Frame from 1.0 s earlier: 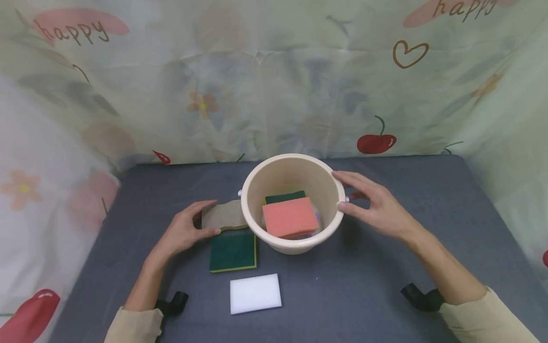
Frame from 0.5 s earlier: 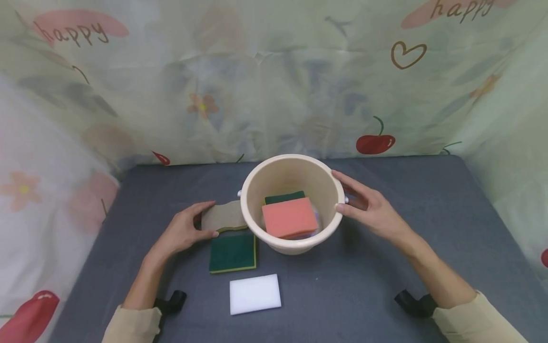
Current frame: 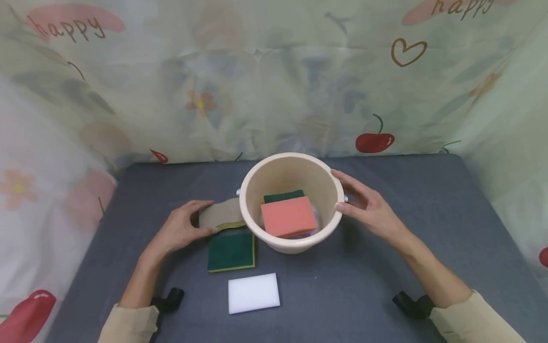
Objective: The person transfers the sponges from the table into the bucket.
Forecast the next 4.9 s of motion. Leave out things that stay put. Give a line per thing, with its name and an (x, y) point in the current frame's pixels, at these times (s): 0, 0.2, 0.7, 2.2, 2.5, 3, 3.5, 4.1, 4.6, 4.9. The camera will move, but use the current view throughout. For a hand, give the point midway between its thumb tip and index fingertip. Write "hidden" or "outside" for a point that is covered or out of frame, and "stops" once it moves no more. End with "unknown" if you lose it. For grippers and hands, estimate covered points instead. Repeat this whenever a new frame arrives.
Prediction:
gray and yellow wavy sponge: (223, 215) (220, 214) (214, 206) (207, 181) (210, 180) (226, 179) (248, 175) (267, 171) (278, 180) (281, 180)
left hand: (218, 213) (216, 213) (208, 206) (200, 182) (203, 180) (218, 179) (239, 176) (257, 174) (267, 180) (273, 179)

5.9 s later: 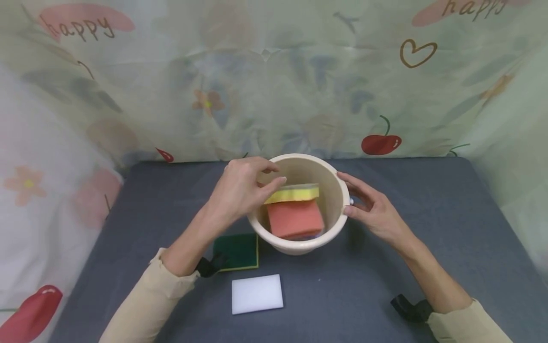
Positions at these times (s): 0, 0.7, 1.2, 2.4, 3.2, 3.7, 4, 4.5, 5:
left hand: (283, 178) (278, 178) (267, 182) (242, 208) (233, 230) (232, 239) (231, 243) (236, 250) (235, 249)

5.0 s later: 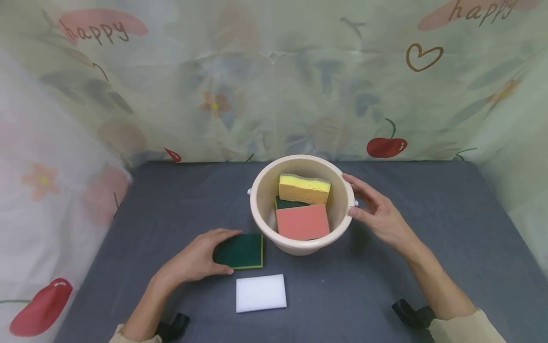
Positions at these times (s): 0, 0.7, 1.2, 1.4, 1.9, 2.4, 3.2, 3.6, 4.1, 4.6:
green and yellow sponge: (239, 252) (234, 247) (230, 241) (224, 238) (215, 228) (209, 222) (214, 214) (223, 208) (238, 200) (257, 195)
left hand: (240, 248) (235, 242) (229, 235) (224, 231) (213, 221) (206, 216) (209, 210) (217, 205) (231, 197) (249, 195)

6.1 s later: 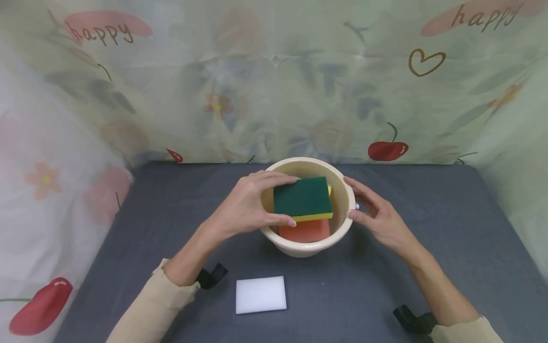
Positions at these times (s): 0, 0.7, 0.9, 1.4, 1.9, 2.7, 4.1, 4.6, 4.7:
green and yellow sponge: (302, 199) (303, 220) stops
left hand: (295, 202) (298, 207) (295, 206) (283, 204) (262, 211) (253, 234) (260, 290) stops

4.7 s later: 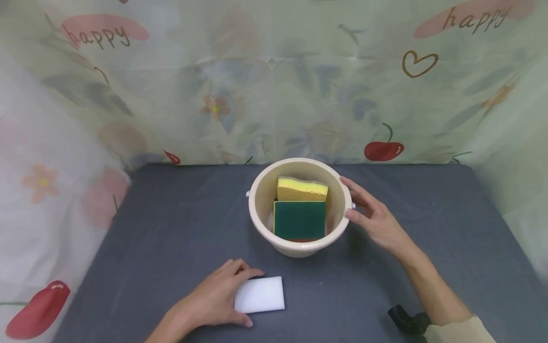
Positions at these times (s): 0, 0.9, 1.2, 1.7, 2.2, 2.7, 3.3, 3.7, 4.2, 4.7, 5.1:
white sponge: (259, 295) (254, 286) (250, 278) (246, 275) (250, 271) (259, 250) (264, 222) (273, 203) (283, 184) (293, 177) (293, 175)
left hand: (260, 293) (255, 282) (248, 274) (243, 268) (245, 267) (252, 250) (257, 225) (266, 205) (276, 190) (284, 182) (287, 180)

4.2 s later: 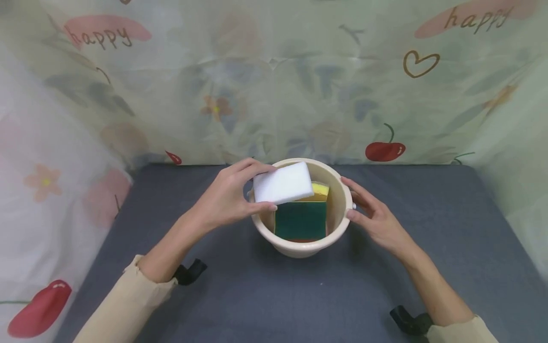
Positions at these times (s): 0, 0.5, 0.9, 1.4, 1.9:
white sponge: (283, 184) (293, 177) (294, 176) (297, 180) (293, 186)
left hand: (277, 191) (285, 183) (287, 180) (290, 183) (291, 184)

